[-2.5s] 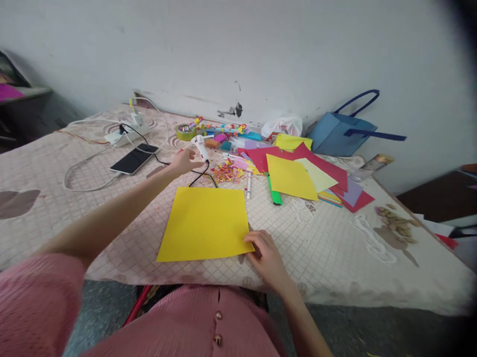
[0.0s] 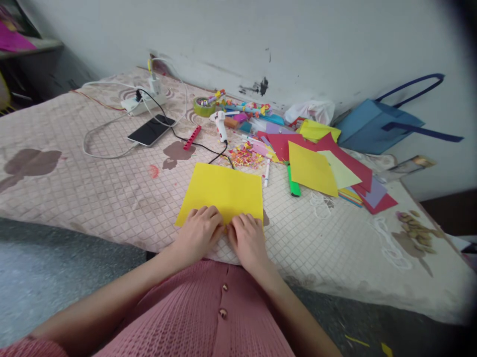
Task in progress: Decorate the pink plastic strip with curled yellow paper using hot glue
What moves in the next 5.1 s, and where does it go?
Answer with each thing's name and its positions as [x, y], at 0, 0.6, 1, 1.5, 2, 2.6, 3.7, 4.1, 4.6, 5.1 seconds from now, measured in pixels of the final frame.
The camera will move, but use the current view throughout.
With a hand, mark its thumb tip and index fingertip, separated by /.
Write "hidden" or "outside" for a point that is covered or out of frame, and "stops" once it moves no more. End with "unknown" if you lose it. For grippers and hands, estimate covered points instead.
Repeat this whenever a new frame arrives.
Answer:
left hand: [222, 226]/[220, 230] [224, 224]/[222, 227] [224, 224]/[221, 226] [224, 222]/[221, 227] [229, 227]/[221, 228] [229, 226]/[221, 228] [217, 225]/[212, 226] [213, 225]/[207, 225] [209, 226]/[201, 225] [193, 223]/[188, 223]
right hand: [231, 226]/[232, 231] [235, 226]/[238, 231] [238, 225]/[242, 231] [253, 225]/[257, 232] [257, 224]/[261, 231] [278, 235]/[271, 236] [236, 227]/[243, 232] [236, 226]/[240, 228] [222, 222]/[227, 225] [222, 222]/[227, 225]

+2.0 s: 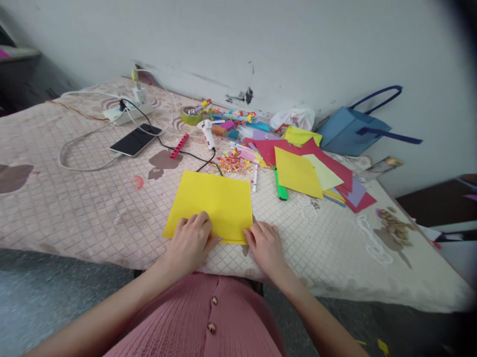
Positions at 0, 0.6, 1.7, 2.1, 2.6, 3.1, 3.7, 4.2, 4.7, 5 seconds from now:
left hand: [218, 236]/[210, 238] [218, 235]/[210, 238] [206, 235]/[200, 237] [201, 235]/[195, 235] [197, 237]/[190, 236] [180, 235]/[175, 235] stops
right hand: [247, 231]/[251, 237] [267, 241]/[260, 243] [226, 236]/[233, 240] [225, 235]/[230, 236] [211, 231]/[217, 234] [211, 232]/[217, 234] [209, 231]/[215, 234] [194, 235]/[202, 236] [207, 233]/[213, 237] [219, 232]/[226, 240]

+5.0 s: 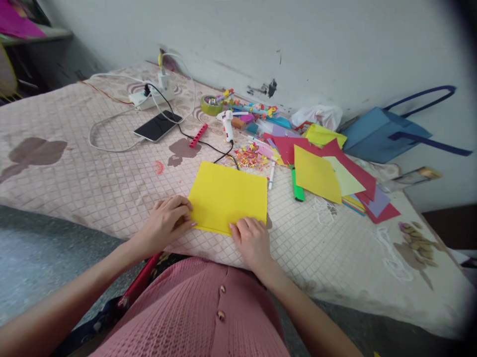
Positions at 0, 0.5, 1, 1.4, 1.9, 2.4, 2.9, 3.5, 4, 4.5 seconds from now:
left hand: [194, 221]/[189, 223] [193, 222]/[190, 222] [221, 229]/[219, 230] stops
right hand: [233, 225]/[238, 232] [251, 227]/[255, 237] [233, 231]/[240, 236] [232, 226]/[237, 233] [242, 223]/[247, 231] [255, 226]/[260, 233] [276, 236]/[271, 235] [231, 262]/[222, 241] [269, 270]/[264, 249] [238, 260]/[229, 241]

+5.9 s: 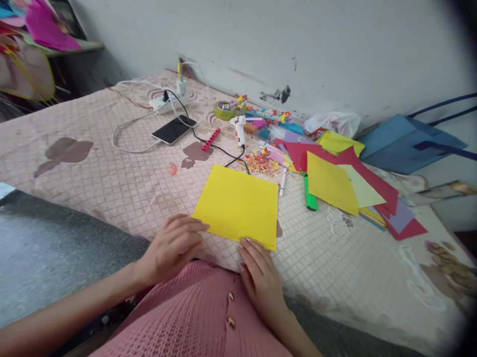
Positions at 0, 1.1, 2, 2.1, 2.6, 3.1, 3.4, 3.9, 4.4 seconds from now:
left hand: [198, 242]/[203, 242] [203, 255]/[213, 251] [236, 236]/[235, 238] [240, 239]/[237, 240] [245, 237]/[240, 242] stops
right hand: [246, 267]/[238, 249] [275, 281]/[271, 257] [273, 249]/[272, 251] [272, 248]/[273, 252] [269, 246]/[272, 251] [269, 245]/[273, 250] [268, 246]/[272, 251] [266, 244]/[271, 250] [263, 242]/[270, 250]

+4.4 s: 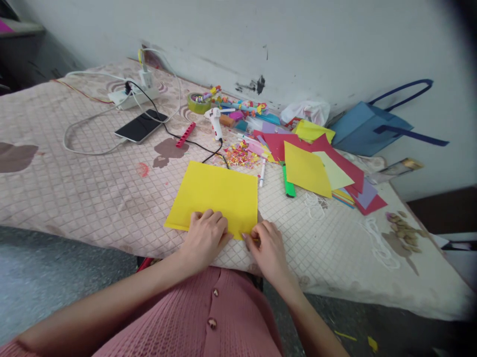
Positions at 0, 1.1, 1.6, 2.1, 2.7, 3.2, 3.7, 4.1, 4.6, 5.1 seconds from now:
left hand: [229, 233]/[224, 236] [234, 235]/[226, 231] [218, 231]/[219, 227] [200, 230]/[199, 229] [196, 228]/[197, 225] [157, 219]/[160, 215] [184, 258]/[202, 241] [179, 256]/[196, 242] [162, 255]/[176, 242] [149, 228]/[157, 214]
right hand: [245, 234]/[252, 240] [250, 254]/[239, 241] [250, 254]/[239, 242] [250, 254]/[240, 243] [216, 254]/[209, 236] [217, 254]/[210, 236] [205, 263]/[197, 239] [227, 261]/[216, 241] [265, 270]/[258, 249] [270, 241]/[264, 229]

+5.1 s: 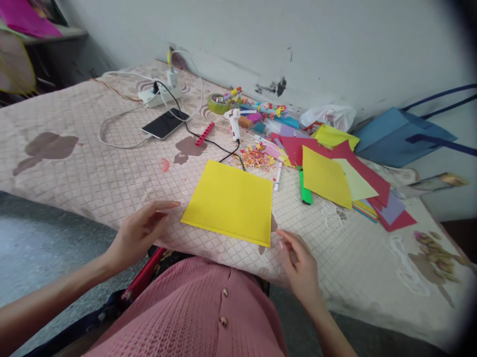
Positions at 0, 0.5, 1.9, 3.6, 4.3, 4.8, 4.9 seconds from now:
large yellow paper sheet: [231, 202] [230, 201] [232, 192] [228, 202] [231, 204] [231, 207] [230, 208]
left hand: [169, 220]/[176, 207] [200, 190]/[198, 178] [239, 157]/[231, 154] [223, 144]/[218, 150] [250, 169]/[234, 175] [250, 178]/[246, 180] [250, 178]/[246, 180]
right hand: [284, 246]/[279, 233] [271, 210]/[274, 197] [313, 176]/[311, 176] [277, 187]/[274, 187] [296, 154]/[294, 162] [328, 178]/[324, 183] [320, 181]/[316, 185]

